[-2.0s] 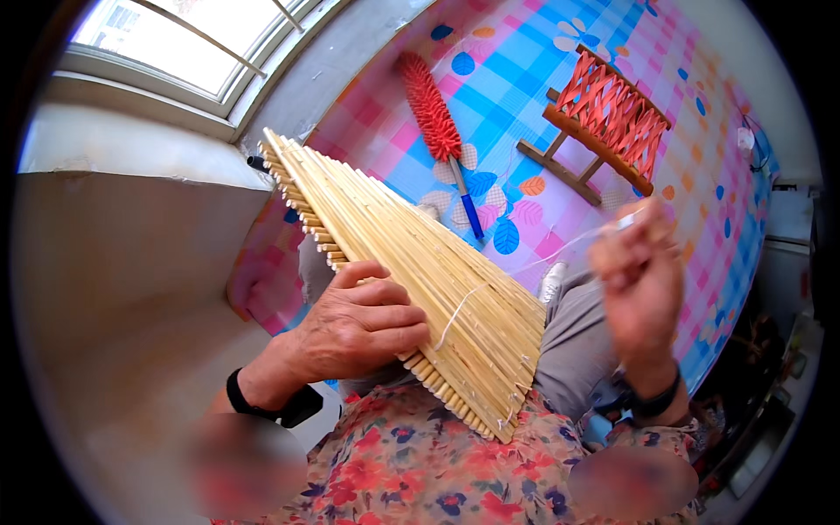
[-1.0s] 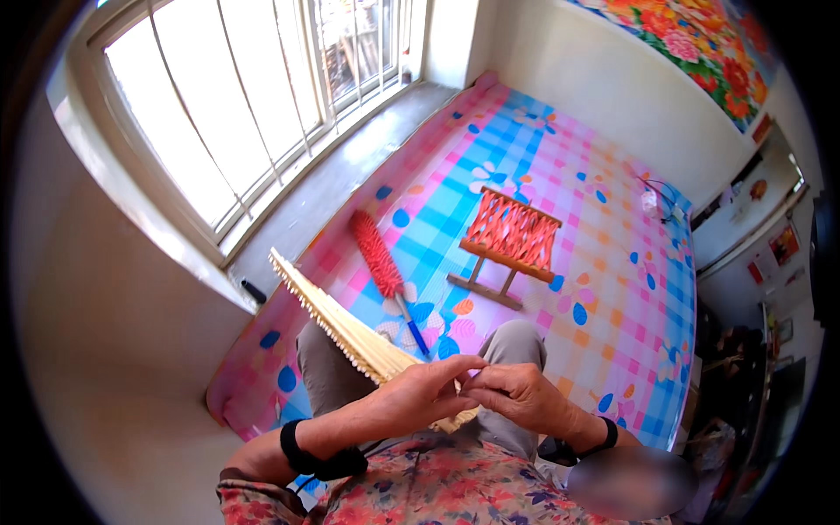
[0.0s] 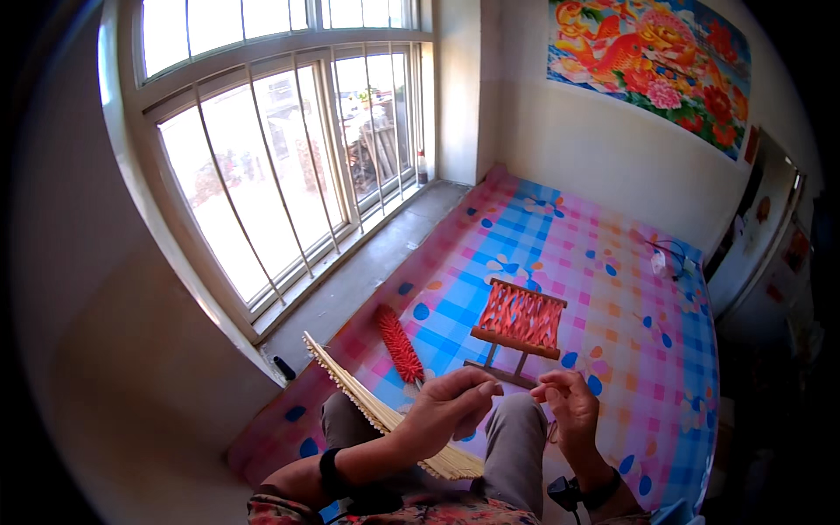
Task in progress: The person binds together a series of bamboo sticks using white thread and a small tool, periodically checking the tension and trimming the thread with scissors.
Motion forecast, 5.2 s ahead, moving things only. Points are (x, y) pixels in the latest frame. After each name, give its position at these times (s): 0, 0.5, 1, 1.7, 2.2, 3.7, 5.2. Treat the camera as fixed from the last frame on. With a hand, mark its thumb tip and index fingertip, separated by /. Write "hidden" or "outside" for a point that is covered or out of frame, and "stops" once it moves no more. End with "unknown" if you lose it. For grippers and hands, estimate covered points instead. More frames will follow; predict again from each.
needle with white thread: (522, 391) (536, 369) (532, 395) (530, 390) (567, 384) (409, 440) (411, 440)
left hand: (490, 391)/(498, 397) (519, 366)/(530, 367) (511, 360)/(527, 359) (490, 372)/(505, 379) (369, 439)/(372, 403) (371, 457)/(365, 438) (383, 453)/(379, 433)
right hand: (548, 391)/(545, 379) (502, 419)/(502, 399) (535, 409)/(535, 401) (540, 383)/(534, 375) (606, 336)/(598, 332) (421, 460)/(404, 454) (436, 452)/(424, 450)

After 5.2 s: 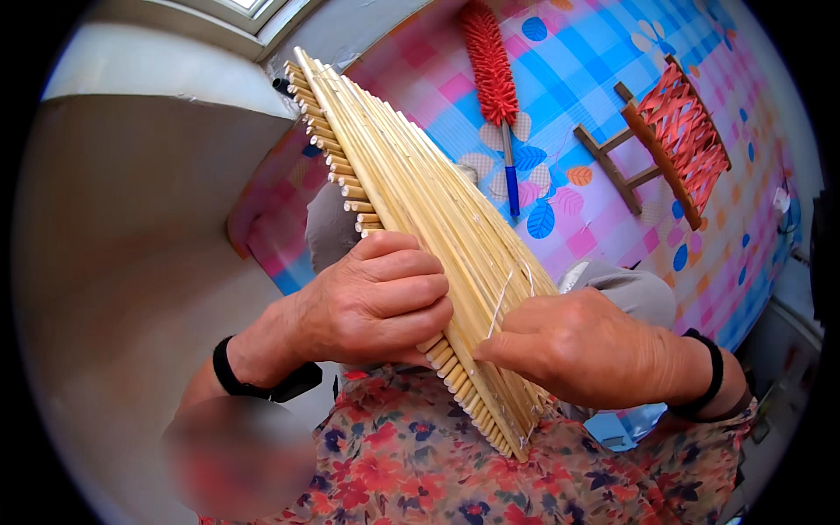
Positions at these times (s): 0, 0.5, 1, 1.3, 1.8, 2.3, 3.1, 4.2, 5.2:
bamboo stick mat: (433, 236) (428, 234) (424, 230) (420, 233) (420, 231) (423, 227) (431, 221) (540, 206) (502, 145)
left hand: (440, 354)/(443, 305) (452, 356)/(455, 305) (450, 353)/(452, 309) (447, 352)/(448, 310) (457, 345)/(464, 309) (453, 348)/(461, 317) (444, 332)/(453, 312) (635, 248)/(632, 214) (589, 285)/(592, 248)
right hand: (530, 368)/(514, 357) (543, 363)/(505, 351) (535, 356)/(505, 348) (529, 354)/(507, 349) (551, 335)/(528, 337) (550, 339)/(530, 332) (556, 350)/(527, 334) (653, 251)/(650, 255) (620, 287)/(615, 229)

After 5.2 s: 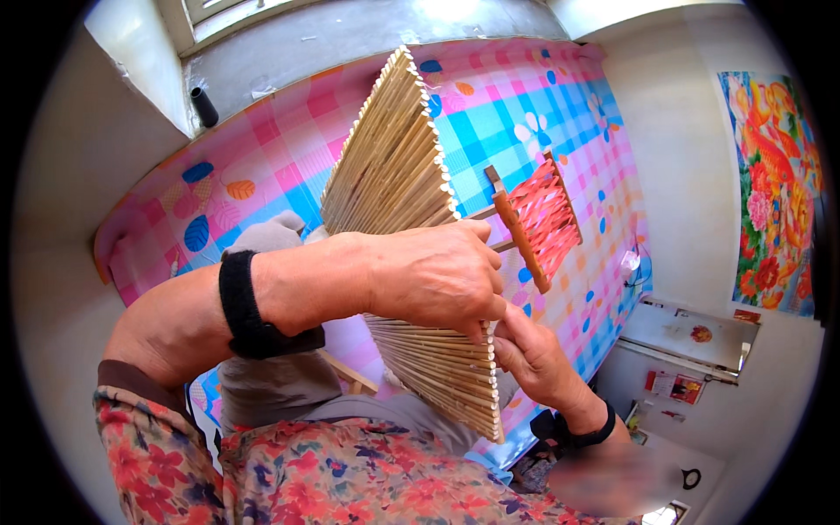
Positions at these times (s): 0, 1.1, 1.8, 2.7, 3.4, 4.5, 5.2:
bamboo stick mat: (400, 226) (480, 328) (462, 351) (474, 357) (488, 337) (489, 336) (450, 325)
needle with white thread: hidden (572, 300) hidden (486, 399) (531, 404) (547, 407) (509, 389)
left hand: (467, 346)/(469, 317) (554, 329)/(545, 307) (506, 340)/(499, 334) (498, 364)/(497, 363) (517, 345)/(517, 338) (507, 330)/(509, 312) (463, 299)/(458, 282)
right hand: (488, 345)/(483, 300) (562, 342)/(542, 341) (509, 350)/(497, 360) (497, 412)/(509, 399) (526, 415)/(520, 415) (537, 433)/(530, 431) (527, 447)/(527, 444)

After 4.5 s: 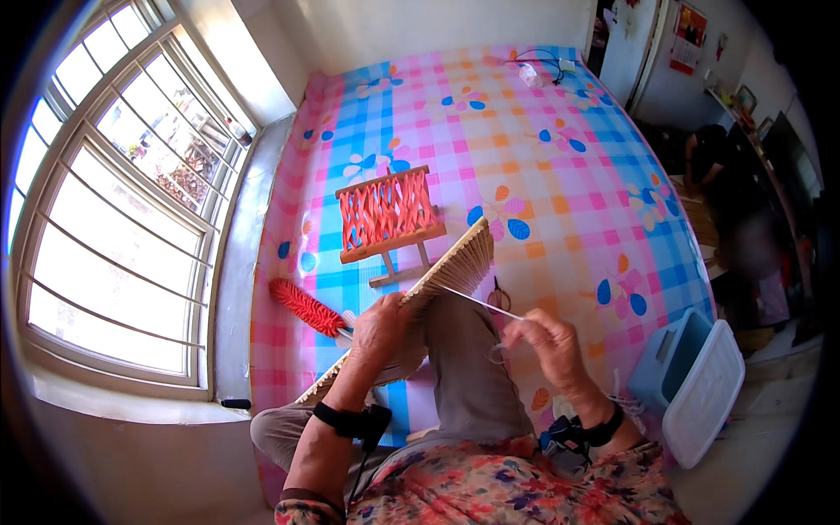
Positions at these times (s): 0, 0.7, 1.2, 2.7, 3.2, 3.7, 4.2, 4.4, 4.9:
bamboo stick mat: (409, 325) (394, 348) (399, 340) (397, 342) (398, 340) stops
needle with white thread: (492, 307) (522, 309) (538, 306) (394, 317) hidden hidden hidden hidden hidden
left hand: (408, 309)/(401, 298) (367, 334)/(364, 328) (381, 313)/(367, 319) (383, 323)/(376, 319) (384, 322)/(376, 323) (382, 322)/(375, 322) (381, 323)/(374, 322) (382, 323)/(373, 322) (384, 316)/(372, 316)
right hand: (521, 331)/(516, 336) (612, 313)/(611, 311) (645, 305)/(647, 307) (401, 316)/(405, 310) (407, 318)/(397, 306) stops

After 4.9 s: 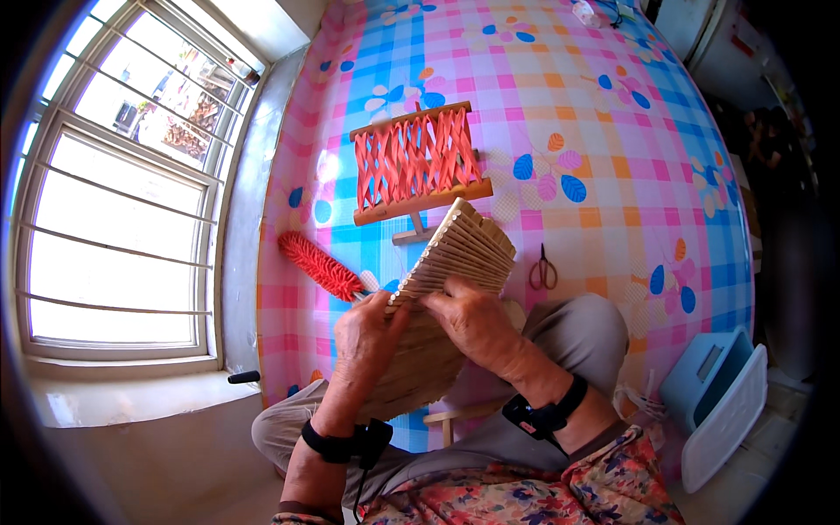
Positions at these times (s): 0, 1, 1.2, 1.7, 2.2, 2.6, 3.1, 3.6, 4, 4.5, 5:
bamboo stick mat: (424, 331) (421, 330) (421, 328) (421, 325) (419, 324) (419, 323) (418, 322) (418, 322) (419, 321) (434, 329) (452, 381)
left hand: (404, 308)/(389, 305) (406, 305)/(390, 300) (401, 300)/(390, 289) (393, 295)/(387, 286) (395, 291)/(387, 288) (395, 291)/(386, 287) (395, 291)/(387, 288) (395, 292)/(387, 287) (396, 291)/(387, 286) (416, 303)/(409, 295) (478, 377)/(467, 369)
right hand: (434, 310)/(421, 298) (433, 309)/(417, 294) (431, 307)/(418, 294) (428, 301)/(423, 294) (427, 300)/(421, 289) (430, 301)/(420, 288) (430, 299)/(419, 287) (432, 299)/(421, 287) (434, 298)/(421, 287) (443, 307)/(440, 305) (500, 380)/(495, 364)

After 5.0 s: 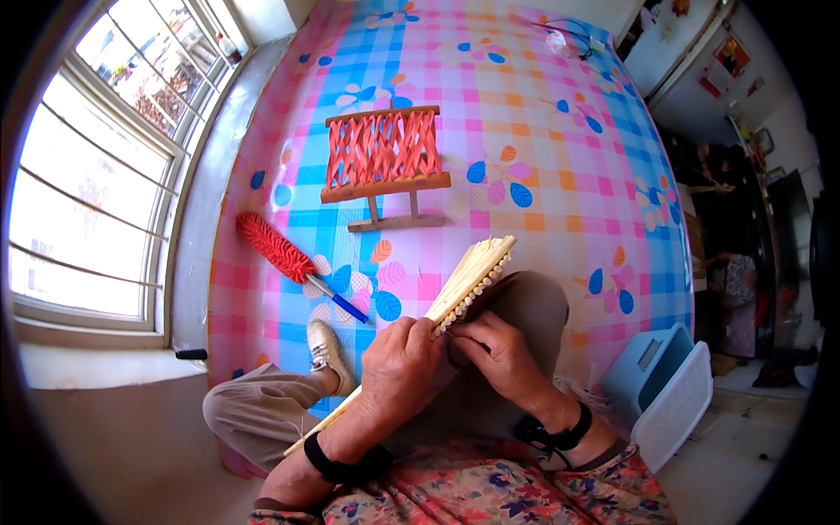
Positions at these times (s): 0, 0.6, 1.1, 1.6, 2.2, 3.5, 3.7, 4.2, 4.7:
bamboo stick mat: (413, 341) (416, 341) (416, 337) (415, 336) (432, 344) (432, 340) (428, 341) (410, 347) (398, 317)
needle with white thread: hidden (471, 349) (476, 352) hidden hidden hidden hidden (470, 351) (417, 309)
left hand: (437, 339)/(429, 329) (450, 357)/(435, 346) (457, 359)/(442, 356) (461, 365)/(451, 357) (460, 418)/(462, 371) (474, 371)/(459, 358) (460, 352)/(446, 349) (436, 333)/(427, 333) (378, 285)/(362, 291)
right hand: (458, 342)/(453, 328) (487, 367)/(474, 354) (499, 368)/(487, 351) (490, 364)/(482, 353) (520, 383)/(517, 378) (488, 354)/(483, 350) (475, 341)/(469, 335) (484, 363)/(489, 370) (445, 325)/(445, 320)

